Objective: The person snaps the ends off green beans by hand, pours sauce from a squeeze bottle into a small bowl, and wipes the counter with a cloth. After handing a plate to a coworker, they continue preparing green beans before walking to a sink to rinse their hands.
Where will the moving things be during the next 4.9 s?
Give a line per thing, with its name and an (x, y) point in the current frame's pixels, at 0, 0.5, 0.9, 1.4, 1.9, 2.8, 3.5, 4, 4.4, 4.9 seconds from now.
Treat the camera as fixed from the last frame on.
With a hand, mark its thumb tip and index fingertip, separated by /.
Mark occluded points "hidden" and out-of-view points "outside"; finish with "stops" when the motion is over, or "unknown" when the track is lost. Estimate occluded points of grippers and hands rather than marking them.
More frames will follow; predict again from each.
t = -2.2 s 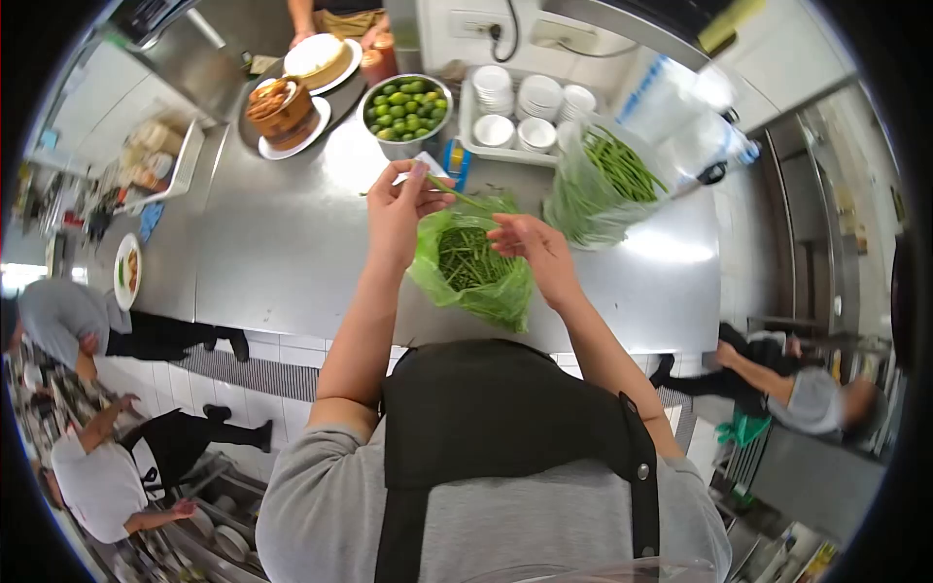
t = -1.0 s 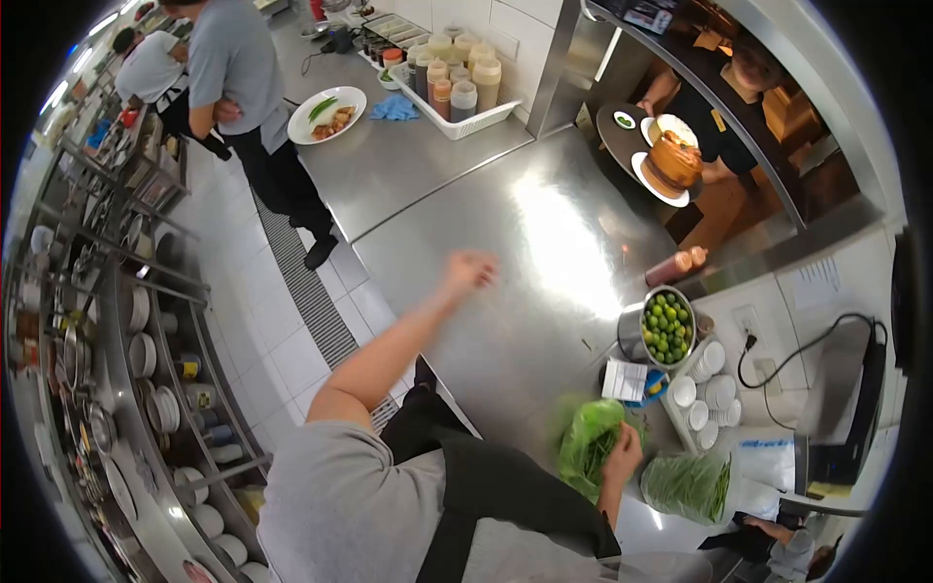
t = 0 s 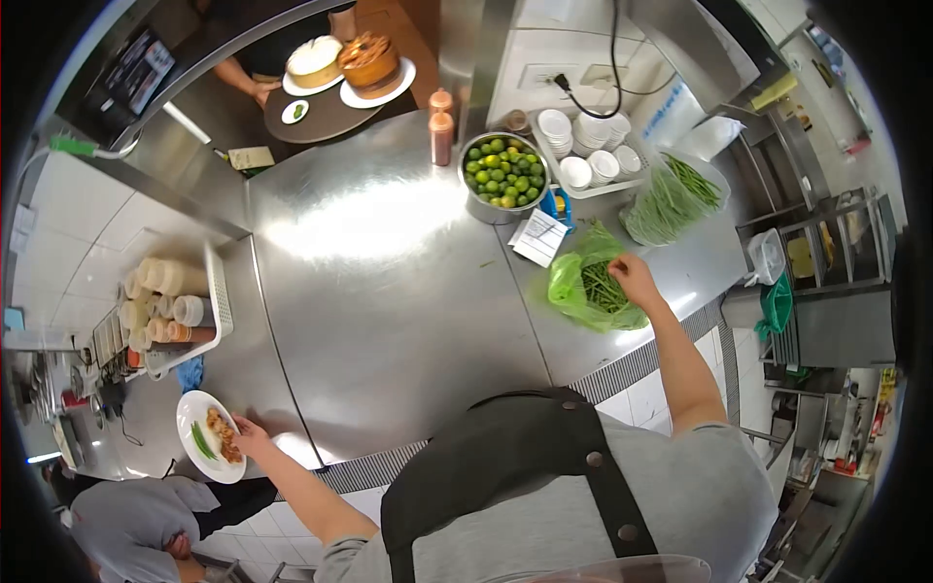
white plate of meat, rice and green beans: (211, 436) (313, 366) (321, 359) (316, 355) (316, 341) stops
small white sauce bowl: hidden hidden (611, 135) (413, 252) (238, 388) stops
large squeeze bottle of orange sauce: hidden hidden hidden (152, 278) (152, 278) (148, 276) (147, 358) (644, 439) (575, 439) (487, 406)
left hand: (222, 428)/(221, 417) (350, 378)/(347, 366) (381, 371)/(389, 361) (325, 410)/(320, 390) (209, 420)/(212, 411) (124, 330)/(126, 329) (123, 331)/(121, 330) (113, 346)/(112, 344) (114, 346)/(115, 343) (209, 412)/(210, 407)
right hand: (613, 269)/(613, 267) (588, 141)/(593, 132) (594, 136)/(601, 130) (421, 293)/(421, 281) (246, 406)/(237, 402) (151, 285)/(139, 253) (111, 400)/(79, 428) (678, 472)/(695, 477) (612, 444)/(649, 451) (494, 403)/(542, 413)

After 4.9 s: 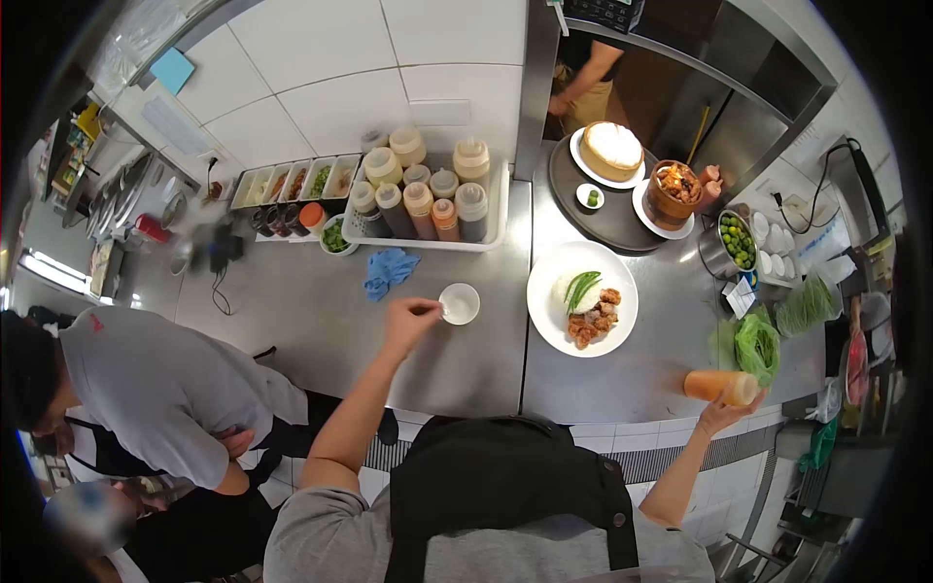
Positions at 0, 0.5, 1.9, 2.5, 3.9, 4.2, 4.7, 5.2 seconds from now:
large squeeze bottle of orange sauce: (722, 386) (699, 364) (520, 356) (523, 357) (514, 350) (511, 194) (437, 148) (439, 149)
left hand: (435, 311)/(437, 307) (461, 325)/(466, 321) (462, 322)/(444, 261) (464, 324)/(443, 260) (391, 286)/(384, 282) (392, 285)/(383, 283) (391, 286)/(383, 281) (442, 310)/(418, 269)
right hand: (733, 382)/(763, 391) (686, 361)/(710, 349) (489, 360)/(512, 336) (497, 360)/(518, 340) (495, 351)/(501, 320) (491, 194)/(495, 166) (409, 123)/(436, 94) (413, 154)/(408, 130)

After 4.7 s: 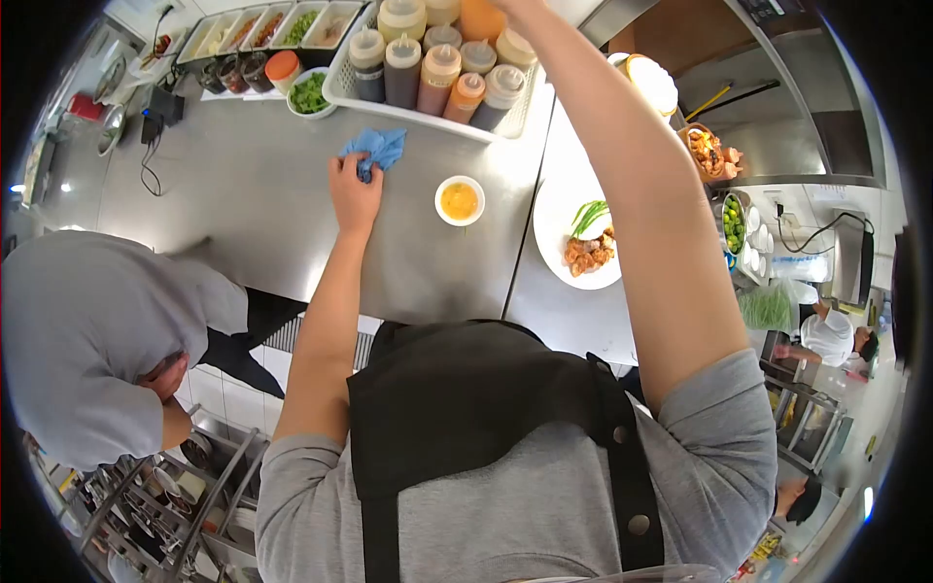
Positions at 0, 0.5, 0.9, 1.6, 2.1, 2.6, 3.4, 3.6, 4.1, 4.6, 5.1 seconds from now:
white plate of meat, rice and green beans: (582, 233) (582, 233) (582, 233) (582, 233) (582, 233) (587, 229) (609, 240) (623, 245) stops
small white sauce bowl: (459, 200) (459, 200) (459, 200) (459, 200) (458, 200) (478, 198) (550, 169) (562, 148) (593, 138) (641, 155) (637, 156)
left hand: (375, 165)/(365, 157) (443, 207)/(426, 151) (451, 226)/(485, 163) (445, 236)/(462, 156) (452, 241)/(454, 164) (483, 223)/(493, 166) (551, 183)/(557, 141) (564, 163)/(568, 120) (591, 150)/(596, 107) (639, 165)/(647, 124) (635, 181)/(644, 146)
right hand: outside (462, 11)/outside (487, 257)/(474, 240) (478, 263)/(478, 262) (482, 196)/(474, 191) (628, 258)/(648, 251) (635, 288)/(630, 279) (645, 292)/(640, 284) (654, 292)/(643, 291) (662, 294)/(653, 291) (660, 293)/(654, 290)

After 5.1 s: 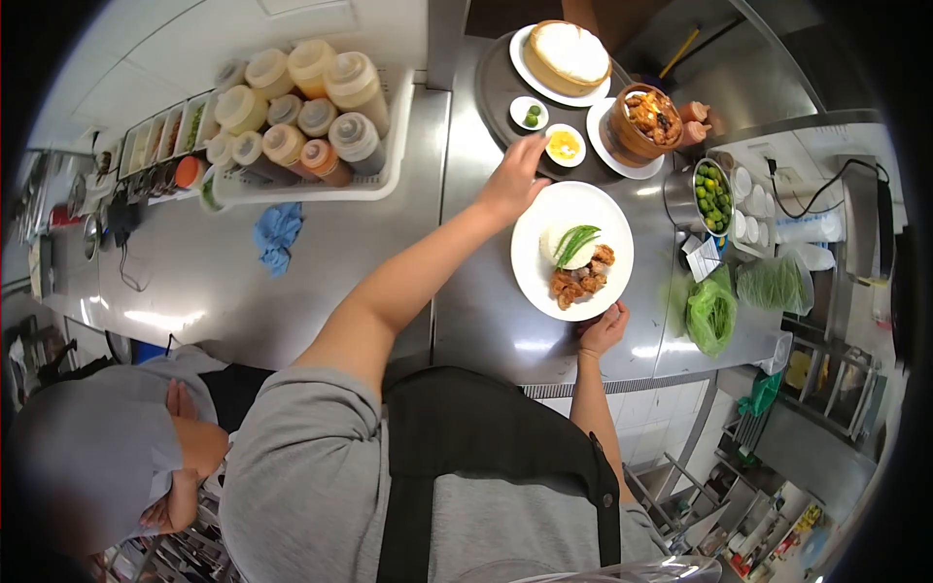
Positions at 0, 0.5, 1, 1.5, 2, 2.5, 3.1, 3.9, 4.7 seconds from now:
blue cloth: (278, 236) (282, 226) (404, 245) (207, 286) (556, 346) (664, 327) (633, 370) (686, 317) (680, 336)
left hand: (546, 187)/(545, 141) (276, 242)/(262, 228) (397, 266)/(402, 252) (213, 298)/(207, 297) (563, 365)/(563, 349) (671, 331)/(667, 319) (642, 383)/(647, 366) (640, 379)/(648, 371) (667, 338)/(678, 311)
right hand: (616, 305)/(612, 301) (615, 305)/(606, 304) (614, 306)/(608, 304) (614, 303)/(608, 301) (656, 349)/(646, 345) (660, 389)/(662, 381) (656, 362)/(656, 348) (684, 331)/(694, 316) (711, 356)/(714, 345)

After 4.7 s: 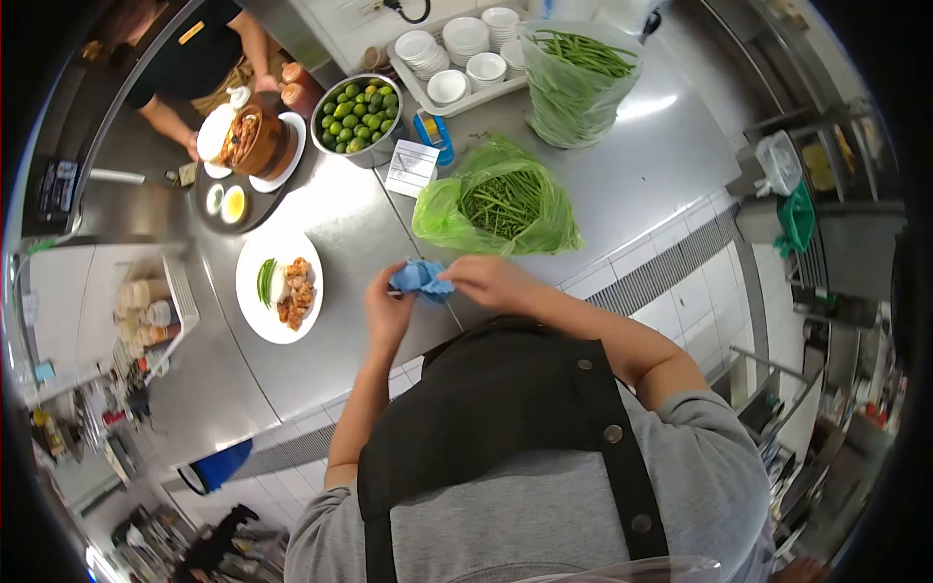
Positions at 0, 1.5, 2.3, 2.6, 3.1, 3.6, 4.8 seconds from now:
white plate of meat, rice and green beans: (280, 284) (241, 219) stops
blue cloth: (420, 280) (394, 256) stops
white paper order ticket: hidden (28, 308) (28, 308) (28, 308) (28, 308) (31, 304) (338, 326)
green bean: hidden hidden (467, 230) (513, 231) hidden hidden hidden
left hand: (411, 292)/(395, 257) (283, 221)/(270, 238) (480, 231)/(477, 221) (258, 281)/(251, 268) (64, 295)/(53, 313) (45, 273)/(37, 293) (351, 364)/(340, 344)
right hand: (460, 280)/(444, 266) (530, 185)/(511, 182) (488, 219)/(493, 216) (505, 226)/(504, 231) (394, 228)/(384, 214) (424, 263)/(421, 246) (348, 316)/(349, 308)

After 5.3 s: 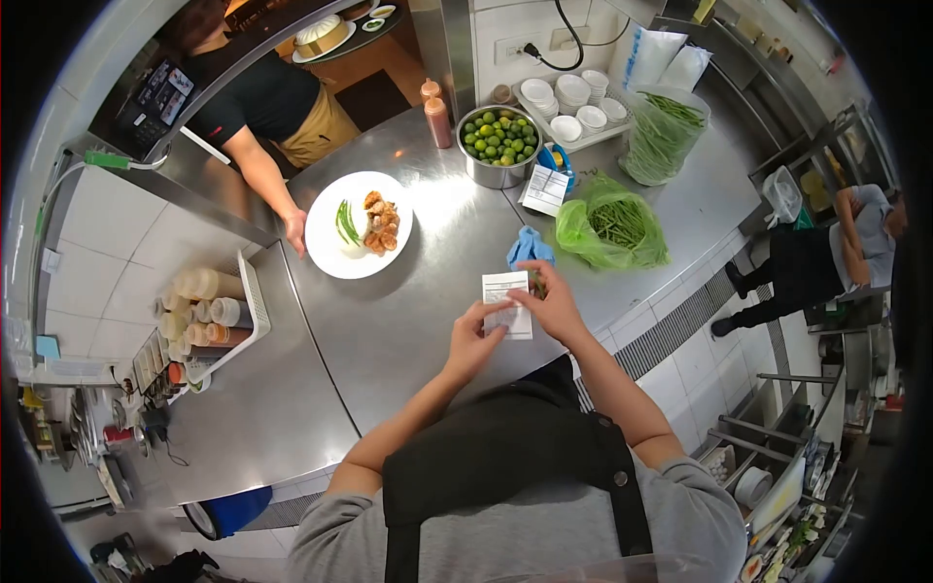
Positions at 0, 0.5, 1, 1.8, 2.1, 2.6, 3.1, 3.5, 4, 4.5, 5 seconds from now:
white paper order ticket: (507, 305) (553, 176) (545, 191) stops
green bean: hidden (604, 303) (583, 311) (479, 309) (502, 318) (510, 308) (480, 329) (482, 306) hidden hidden hidden
left hand: (504, 328)/(510, 304) (559, 187)/(550, 168) (520, 260)/(507, 219) (456, 310)/(454, 307) (487, 308)/(484, 302) (497, 297)/(493, 291) (469, 296)/(473, 296) (473, 283)/(480, 279) (606, 238)/(613, 247) (644, 209)/(638, 202) (648, 202)/(640, 204)
right hand: (516, 291)/(523, 269) (588, 298)/(594, 288) (572, 311)/(573, 293) (500, 324)/(507, 321) (516, 327)/(520, 328) (520, 326)/(525, 327) (499, 362)/(503, 358) (556, 317)/(562, 316) (640, 212)/(634, 207) (641, 195)/(641, 192) (647, 188)/(648, 186)

